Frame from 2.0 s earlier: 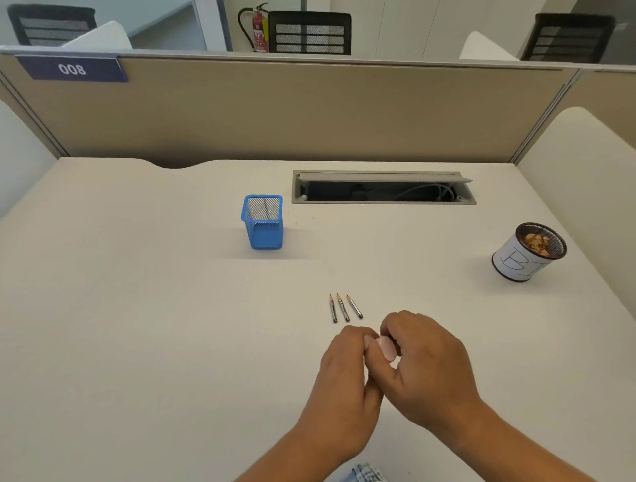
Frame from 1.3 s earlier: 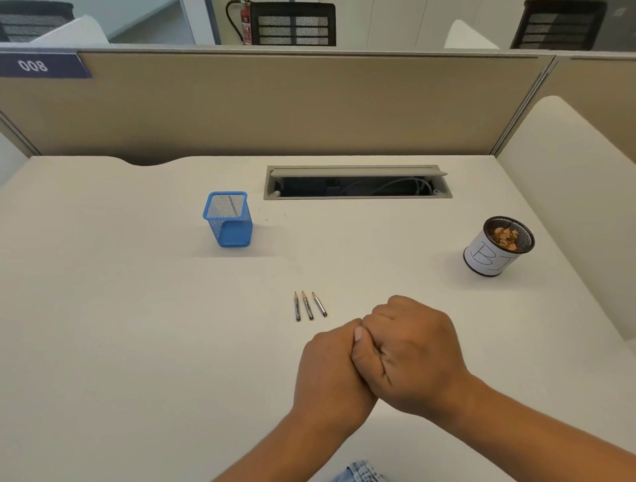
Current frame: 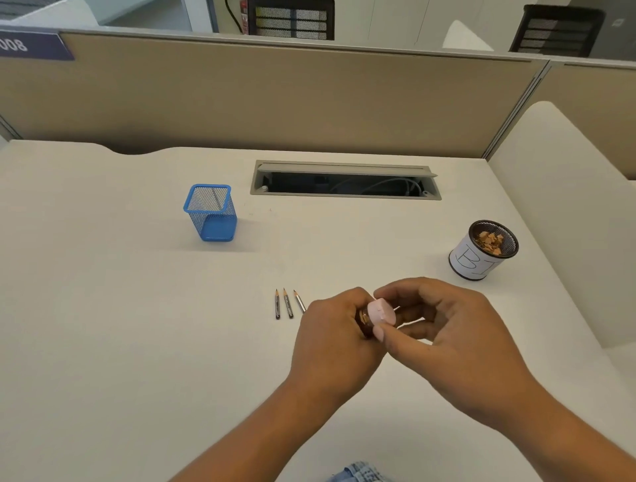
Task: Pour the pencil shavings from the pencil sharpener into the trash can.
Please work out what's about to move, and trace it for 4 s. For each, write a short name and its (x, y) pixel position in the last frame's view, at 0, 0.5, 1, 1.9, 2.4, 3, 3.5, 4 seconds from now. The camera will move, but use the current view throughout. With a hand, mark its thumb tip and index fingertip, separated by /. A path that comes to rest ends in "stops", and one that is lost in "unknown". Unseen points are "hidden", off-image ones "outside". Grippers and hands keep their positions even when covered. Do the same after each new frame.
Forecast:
clear sharpener container: (364, 320) (376, 303) (375, 302) (369, 292) (385, 278) (384, 278) (387, 280) (393, 267)
pink sharpener cap: (382, 313) (406, 289) (407, 286) (408, 280) (415, 271) (411, 271) (425, 272) (428, 279)
left hand: (385, 319)/(385, 332) (397, 307)/(401, 286) (398, 303)/(404, 280) (391, 296)/(397, 269) (400, 283)/(406, 260) (397, 283)/(405, 261) (395, 284)/(399, 263) (399, 275)/(396, 250)
right hand: (371, 322)/(370, 305) (399, 297)/(396, 275) (400, 292)/(402, 273) (403, 291)/(400, 267) (411, 273)/(407, 254) (407, 276)/(397, 256) (410, 273)/(411, 261) (419, 280)/(416, 268)

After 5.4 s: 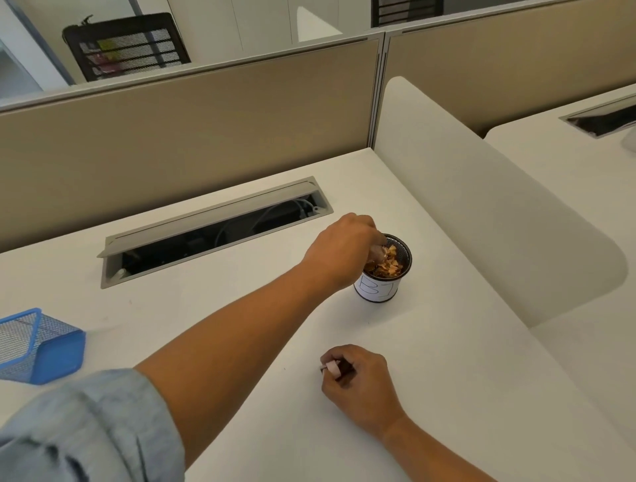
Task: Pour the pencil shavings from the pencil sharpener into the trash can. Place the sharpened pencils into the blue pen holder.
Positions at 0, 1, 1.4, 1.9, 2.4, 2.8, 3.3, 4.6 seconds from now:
clear sharpener container: (376, 253) (325, 272) (251, 376) outside outside outside outside outside
pink sharpener cap: (332, 369) (334, 368) (315, 365) (212, 470) outside outside outside outside
left hand: (377, 254)/(386, 244) (331, 281)/(332, 259) (252, 394)/(246, 372) outside outside outside outside outside
right hand: (328, 373)/(322, 366) (329, 374)/(323, 364) (305, 371)/(294, 367) outside outside outside outside outside

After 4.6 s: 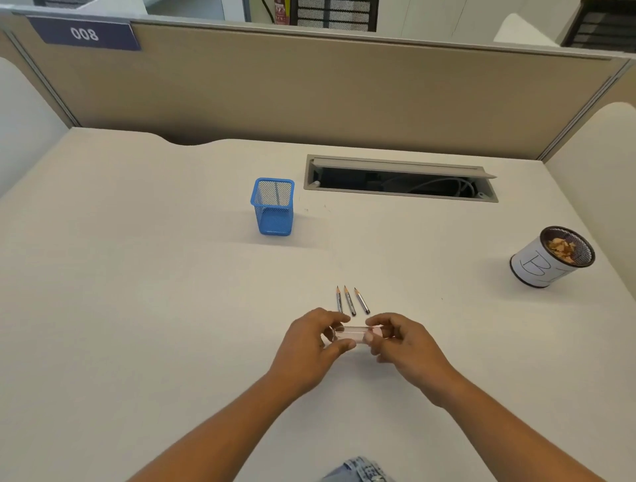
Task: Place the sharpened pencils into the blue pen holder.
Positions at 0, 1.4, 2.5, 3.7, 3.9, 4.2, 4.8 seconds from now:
clear sharpener container: (351, 335) (354, 347) (356, 354) stops
pink sharpener cap: (376, 335) (377, 348) stops
short black pencil: (339, 299) (339, 299) (339, 299) (316, 265) (283, 234) (273, 188) (276, 217)
short black pencil: (362, 301) (362, 301) (362, 301) (357, 286) (355, 280) (348, 264) (329, 231)
left hand: (354, 339)/(350, 318) (349, 352)/(347, 327) (359, 339)/(342, 320) (318, 265)/(320, 257) (293, 231)/(294, 227) (266, 177)/(265, 179) (269, 196)/(265, 195)
right hand: (366, 337)/(366, 329) (375, 356)/(371, 332) (366, 335)/(379, 310) (361, 294)/(353, 280) (354, 287)/(344, 276) (341, 267)/(336, 260) (324, 229)/(322, 225)

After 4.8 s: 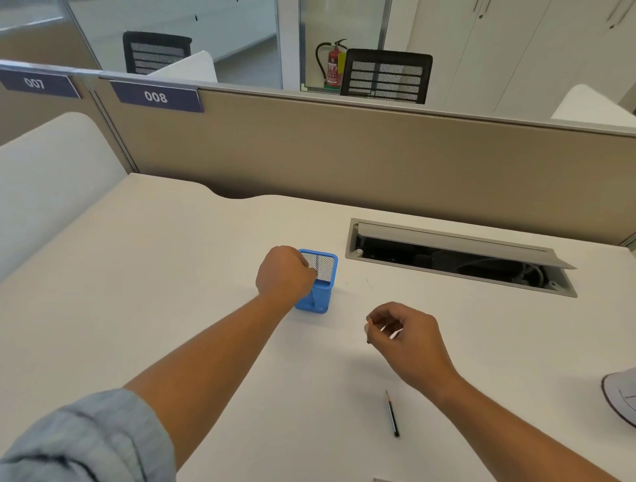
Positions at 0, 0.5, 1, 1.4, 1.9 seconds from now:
short black pencil: (374, 326) (329, 267) (308, 270) (296, 294) (296, 294)
left hand: (309, 272)/(304, 269) (278, 329)/(264, 314) (295, 341)/(277, 324) stops
right hand: (369, 326)/(367, 322) (334, 255)/(330, 257) (314, 276)/(314, 268) (331, 272)/(330, 278) (388, 405)/(395, 399)

